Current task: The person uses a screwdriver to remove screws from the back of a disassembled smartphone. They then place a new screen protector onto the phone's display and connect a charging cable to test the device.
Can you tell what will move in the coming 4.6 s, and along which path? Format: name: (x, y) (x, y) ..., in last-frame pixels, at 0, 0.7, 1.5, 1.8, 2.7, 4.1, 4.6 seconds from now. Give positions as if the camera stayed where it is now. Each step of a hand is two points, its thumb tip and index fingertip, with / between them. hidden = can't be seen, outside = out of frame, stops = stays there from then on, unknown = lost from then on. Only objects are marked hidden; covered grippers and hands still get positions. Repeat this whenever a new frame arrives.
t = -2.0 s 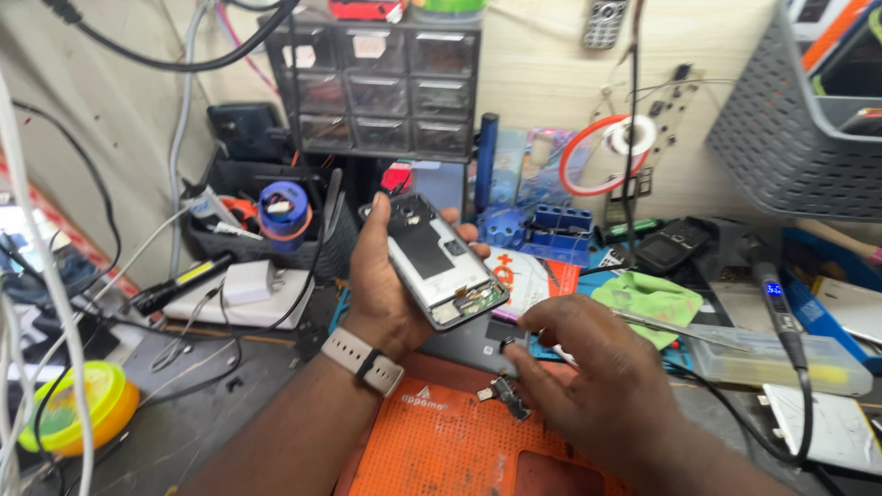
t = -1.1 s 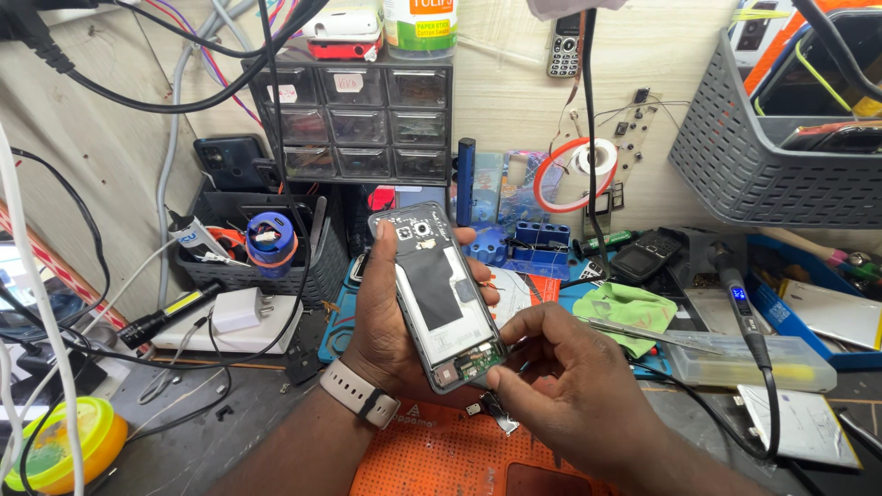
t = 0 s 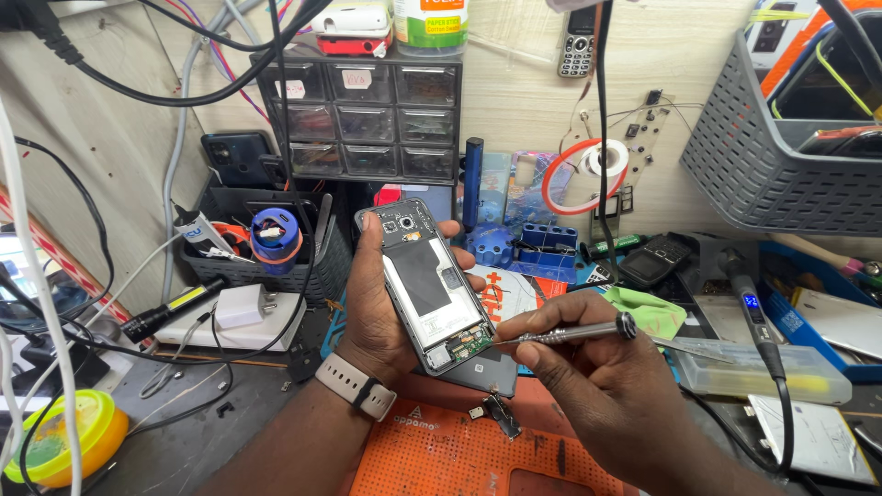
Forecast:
silver precision screwdriver: (568, 333) (564, 351) (574, 340) (579, 312) (578, 309) (573, 310) (585, 316)
right hand: (528, 357)/(527, 335) (522, 353)/(524, 334) (529, 345)/(536, 326) (541, 322)/(537, 311) (552, 317)/(546, 306) (556, 316)/(545, 305) (552, 324)/(539, 313)

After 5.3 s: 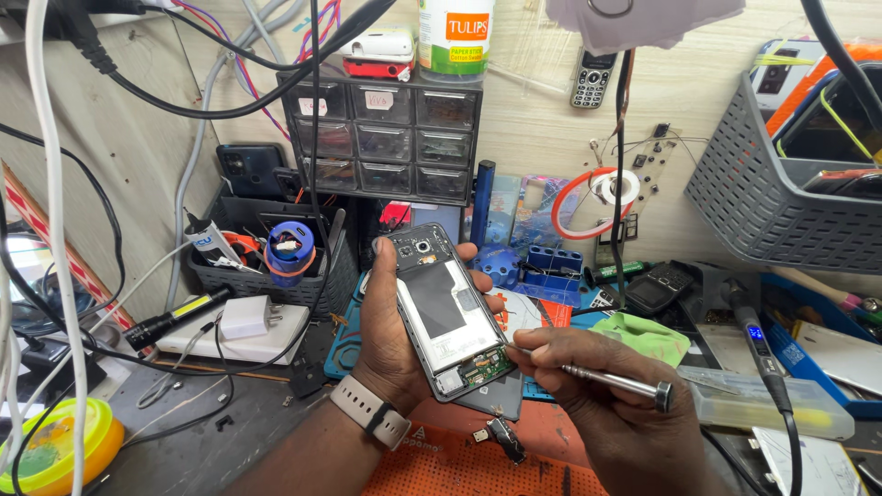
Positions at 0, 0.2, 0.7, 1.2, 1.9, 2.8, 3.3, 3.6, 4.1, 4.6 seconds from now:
opened smartphone without back cover: (442, 311) (440, 308) (439, 308) (446, 311) (446, 312) (457, 319) (458, 321) (460, 325) (475, 336) (488, 347)
silver precision screwdriver: (595, 376) (607, 368) (588, 386) (597, 399) (585, 369) (576, 368) (539, 397) (538, 404) stops
left hand: (372, 239)/(467, 246) (368, 238)/(466, 245) (370, 241)/(466, 246) (372, 243)/(467, 249) (382, 237)/(475, 246) (398, 241)/(486, 260) (411, 245)/(488, 266) (413, 247)/(489, 270) (439, 256)/(512, 286) (461, 267)/(527, 300)
right hand: (553, 378)/(544, 357) (557, 373)/(553, 352) (541, 389)/(532, 365) (544, 389)/(538, 369) (537, 386)/(531, 365) (536, 379)/(538, 373) (507, 417)/(500, 375) (523, 424)/(510, 379) (509, 436)/(520, 392) (518, 453)/(524, 412)

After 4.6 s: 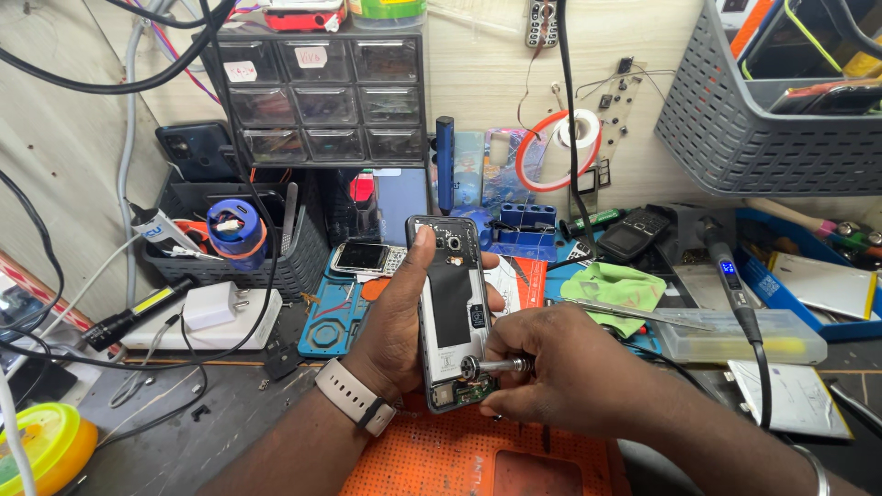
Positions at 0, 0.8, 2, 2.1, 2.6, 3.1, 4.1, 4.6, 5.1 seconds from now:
silver precision screwdriver: (507, 365) (513, 345) (516, 339) (520, 337) (521, 330) (506, 350) (489, 367) (482, 389) (480, 380)
right hand: (492, 413)/(495, 372) (491, 396)/(506, 379) (499, 387)/(504, 362) (496, 383)/(504, 363) (494, 372)/(490, 359) (476, 405)/(505, 361) (472, 419)/(473, 379) (483, 407)/(460, 383) (484, 398)/(483, 380)

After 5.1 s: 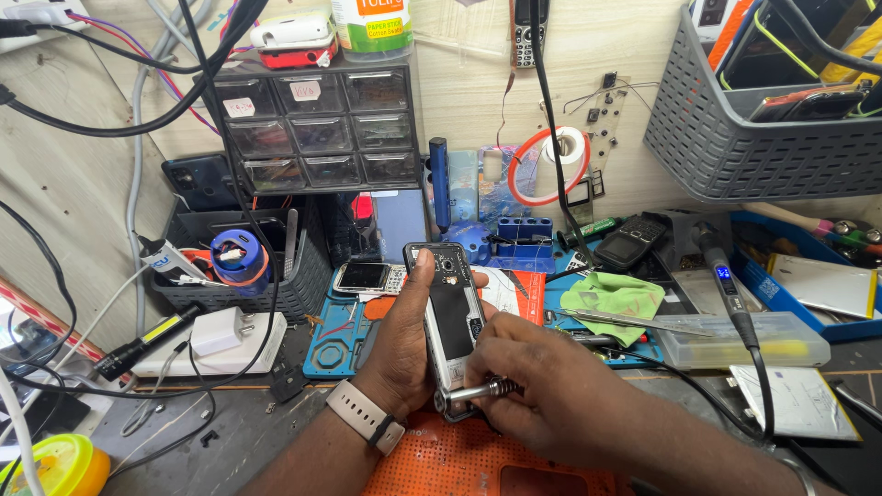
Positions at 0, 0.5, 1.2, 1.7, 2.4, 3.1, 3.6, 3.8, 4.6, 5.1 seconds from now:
opened smartphone without back cover: (451, 328) (448, 327) (442, 324) (452, 325) (420, 308) (410, 303) (413, 304) (417, 306) (431, 317) (420, 308)
silver precision screwdriver: (481, 391) (489, 395) (514, 361) (520, 315) (512, 336) (538, 315) (537, 320) (535, 313) (527, 306) (523, 314)
left hand: (415, 255)/(480, 279) (408, 250)/(478, 277) (399, 249)/(471, 275) (402, 249)/(479, 275) (349, 236)/(449, 246) (334, 237)/(435, 242) (336, 238)/(434, 245) (345, 238)/(442, 248) (372, 241)/(457, 261) (360, 239)/(438, 254)
right hand: (486, 409)/(485, 391) (496, 425)/(483, 392) (494, 392)/(498, 368) (494, 329)/(492, 320) (484, 367)/(481, 360) (533, 304)/(520, 325) (517, 327)/(502, 326) (518, 314)/(504, 326) (524, 289)/(511, 323) (504, 318)/(497, 329)

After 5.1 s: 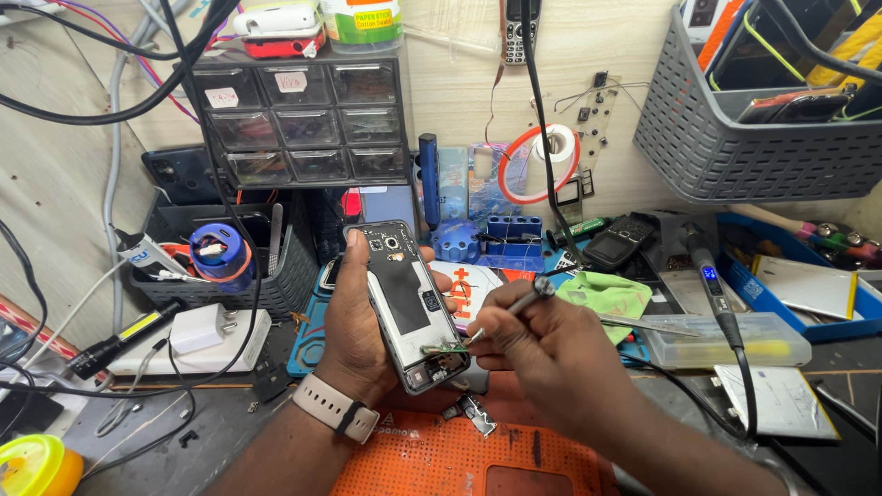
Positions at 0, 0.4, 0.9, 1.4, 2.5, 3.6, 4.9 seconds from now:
opened smartphone without back cover: (407, 304) (411, 307) (418, 313) (422, 317) (374, 285) stops
silver precision screwdriver: (510, 311) (509, 304) (507, 306) (502, 317) (485, 372) (489, 379) (467, 386)
left hand: (346, 234)/(425, 251) (349, 232)/(432, 254) (369, 236)/(446, 262) (378, 238)/(455, 268) (292, 235)/(381, 238) (288, 238)/(375, 236) (299, 240)/(374, 240)
right hand: (491, 315)/(484, 326) (499, 288)/(484, 317) (499, 289)/(490, 318) (497, 295)/(484, 333) (457, 373)/(446, 346) (458, 375)/(451, 349) (457, 395)/(442, 350)

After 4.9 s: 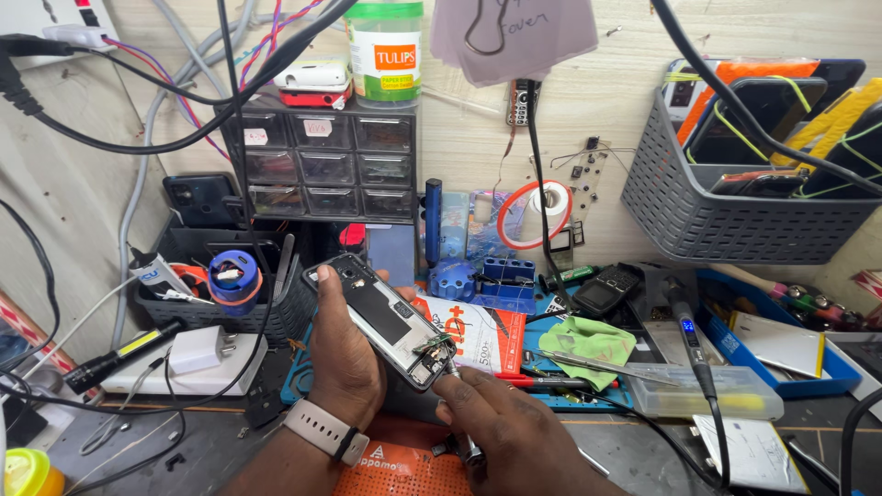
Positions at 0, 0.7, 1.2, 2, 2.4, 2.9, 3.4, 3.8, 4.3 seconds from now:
opened smartphone without back cover: (380, 320) (381, 319) (382, 319) (382, 321) (380, 320) (395, 328) (415, 341) (418, 344) (421, 348)
silver precision screwdriver: (463, 423) (470, 427) (468, 427) (461, 416) (462, 418) (544, 326) (518, 335) stops
left hand: (315, 272)/(382, 276) (315, 274)/(383, 276) (320, 271)/(386, 274) (324, 272)/(388, 277) (322, 272)/(388, 276) (332, 265)/(408, 277) (358, 269)/(435, 288) (366, 270)/(443, 291) (377, 271)/(450, 301)
right hand: (452, 431)/(441, 385) (448, 417)/(441, 382) (459, 434)/(442, 384) (449, 442)/(448, 390) (450, 454)/(449, 403) (519, 331)/(499, 323) (514, 327)/(485, 358) (513, 331)/(490, 356) (478, 383)/(483, 387)

